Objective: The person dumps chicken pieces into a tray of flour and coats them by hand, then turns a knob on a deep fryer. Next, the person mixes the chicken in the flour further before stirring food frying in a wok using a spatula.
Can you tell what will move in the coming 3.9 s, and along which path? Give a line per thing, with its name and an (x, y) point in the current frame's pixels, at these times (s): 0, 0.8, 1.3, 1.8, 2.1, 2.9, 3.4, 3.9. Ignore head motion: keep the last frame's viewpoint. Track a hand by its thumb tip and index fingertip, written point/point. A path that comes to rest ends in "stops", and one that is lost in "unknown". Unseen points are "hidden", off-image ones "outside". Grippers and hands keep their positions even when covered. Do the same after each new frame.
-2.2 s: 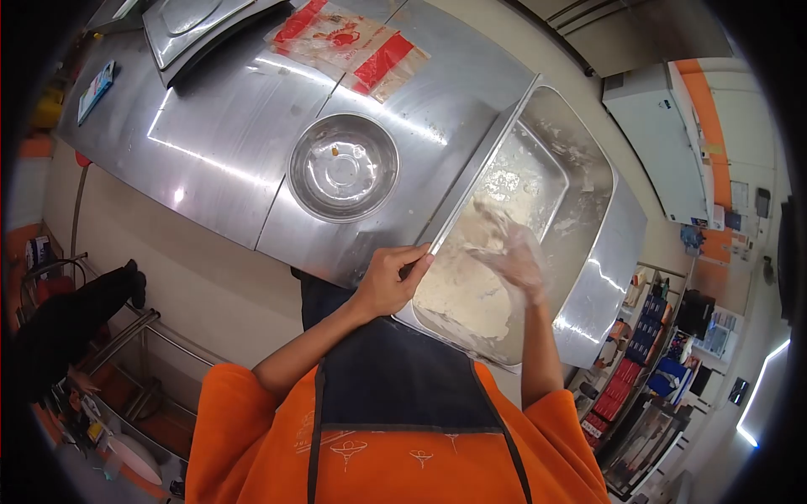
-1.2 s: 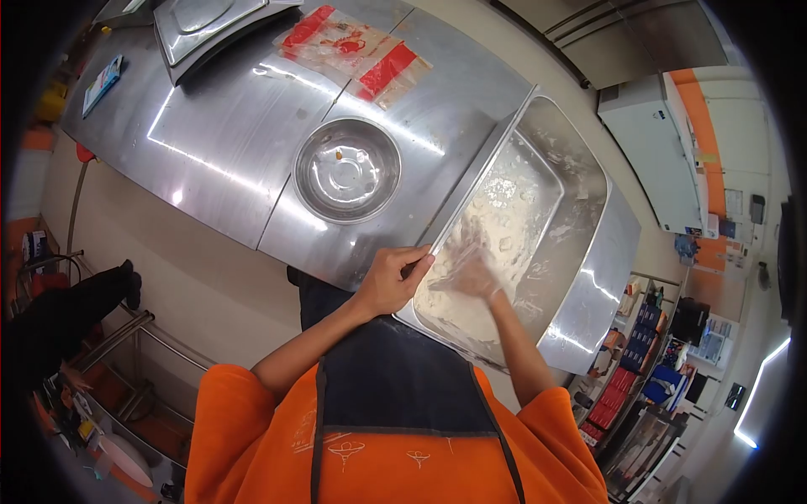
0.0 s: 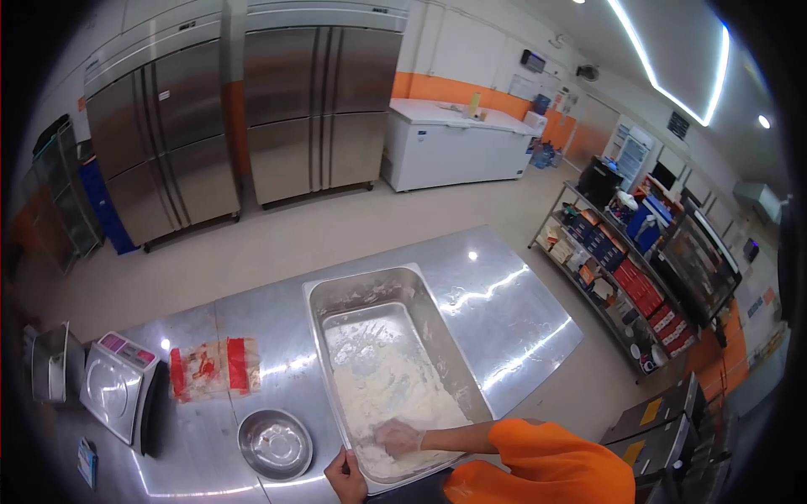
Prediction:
flour-coated chicken pieces: (378, 438) (395, 435) (404, 440) (400, 435) (390, 394) (375, 409) (396, 418) (383, 420)
right hand: (382, 442)/(359, 438) (397, 434)/(377, 431) (399, 436)/(390, 426) (374, 439)/(361, 426) (387, 407)/(382, 393) (381, 427)/(366, 409) (394, 438)/(382, 415) (380, 435)/(371, 422)

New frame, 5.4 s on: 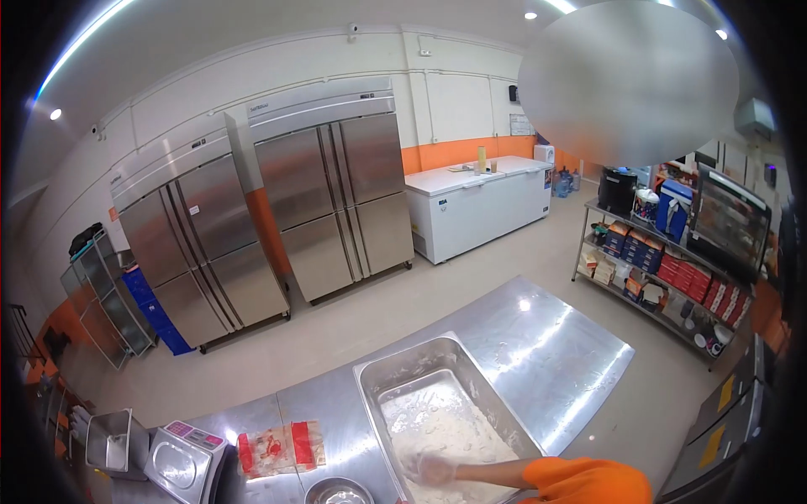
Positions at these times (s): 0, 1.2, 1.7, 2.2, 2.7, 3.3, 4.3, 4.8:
flour-coated chicken pieces: (414, 466) (421, 458) (458, 480) (447, 466) (450, 461) (426, 470) outside (433, 462)
right hand: (411, 480)/(412, 468) (421, 472)/(413, 467) (461, 479)/(465, 468) (459, 475)/(456, 464) (463, 467)/(453, 452) (435, 475)/(421, 457) outside/(421, 501) (427, 467)/(421, 453)

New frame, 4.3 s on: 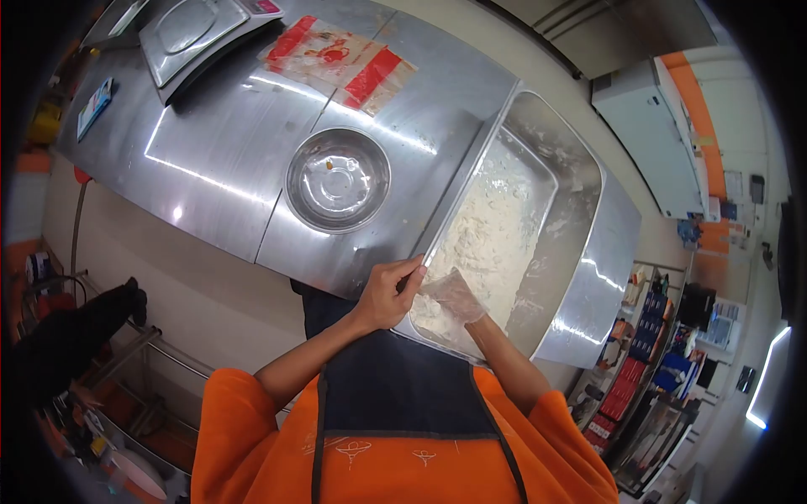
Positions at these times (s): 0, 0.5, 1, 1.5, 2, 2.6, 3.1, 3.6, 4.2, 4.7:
flour-coated chicken pieces: (436, 295) (475, 241) (461, 297) (468, 267) (452, 287) (457, 273) (484, 276) (455, 255) (434, 310) (491, 269)
right hand: (421, 290)/(422, 264) (466, 239)/(475, 218) (467, 295)/(465, 272) (472, 279)/(473, 260) (465, 265)/(458, 258) (451, 291)/(464, 273) (484, 295)/(489, 264) (450, 245)/(447, 227) (431, 291)/(432, 276) (485, 291)/(494, 265)

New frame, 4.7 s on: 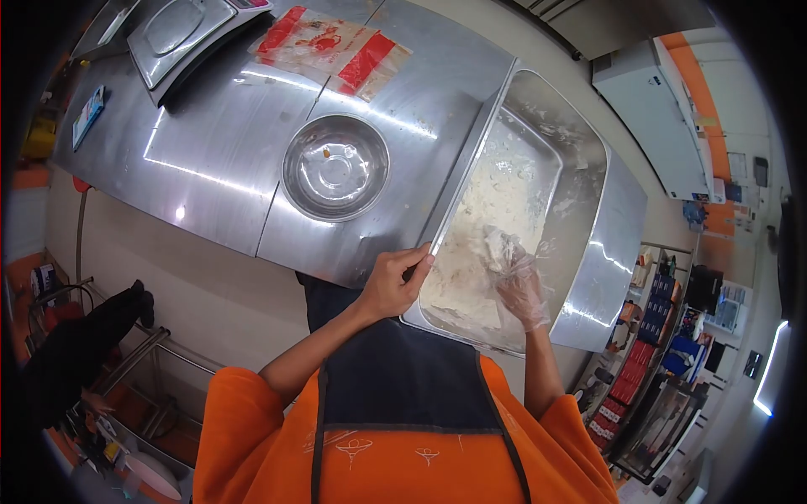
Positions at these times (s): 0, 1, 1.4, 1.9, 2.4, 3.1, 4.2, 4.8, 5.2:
flour-coated chicken pieces: (497, 252) (496, 249) (488, 236) (459, 270) (445, 291) (495, 264) (472, 235) (466, 279) (458, 271)
right hand: (492, 275)/(501, 248) (493, 241)/(489, 236) (492, 218)/(489, 222) (463, 248)/(457, 236) (434, 274)/(427, 258) (485, 282)/(488, 257) (461, 249)/(469, 202) (460, 292)/(458, 261) (455, 280)/(457, 267)

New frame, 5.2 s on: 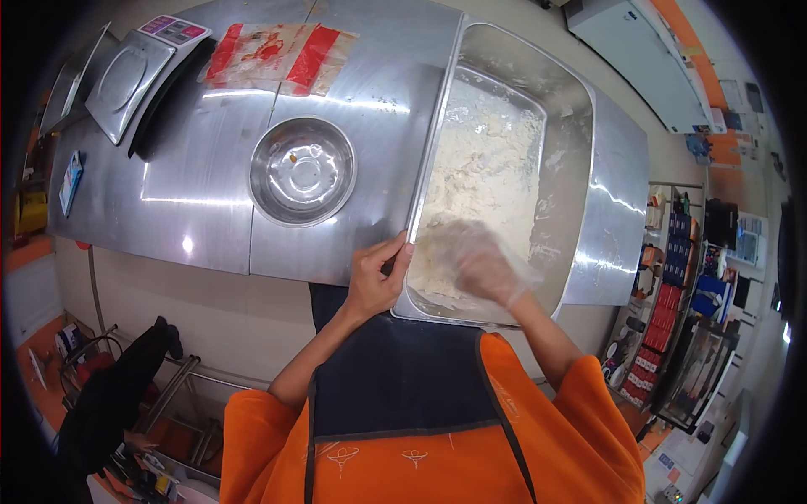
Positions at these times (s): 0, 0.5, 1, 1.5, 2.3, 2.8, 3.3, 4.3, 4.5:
flour-coated chicken pieces: (449, 249) (466, 246) (491, 247) (436, 280) (468, 237) (450, 206) (446, 240) (465, 261) (431, 274)
right hand: (447, 260)/(447, 246) (462, 236)/(458, 234) (499, 237)/(490, 238) (420, 267)/(412, 243) (471, 250)/(473, 218) (454, 175)/(453, 157) (426, 252)/(428, 217) (473, 238)/(475, 236) (418, 253)/(413, 243)

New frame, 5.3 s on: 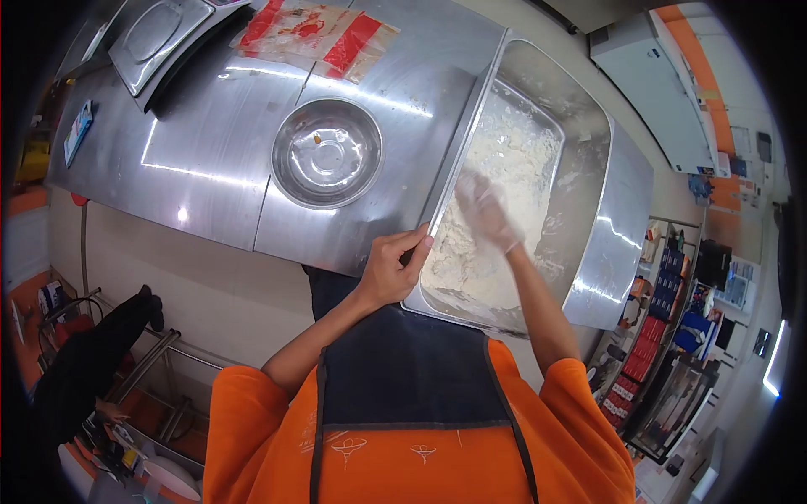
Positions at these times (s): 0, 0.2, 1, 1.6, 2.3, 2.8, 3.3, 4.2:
flour-coated chicken pieces: (467, 219) (466, 253) (449, 281) (481, 205) (450, 285) (495, 222) (483, 229) (471, 242)
right hand: (464, 196)/(462, 176) (487, 234)/(475, 220) (435, 259)/(432, 233) (479, 198)/(476, 173) (429, 272)/(435, 236) (492, 246)/(491, 218) (481, 249)/(481, 211) (476, 226)/(470, 204)

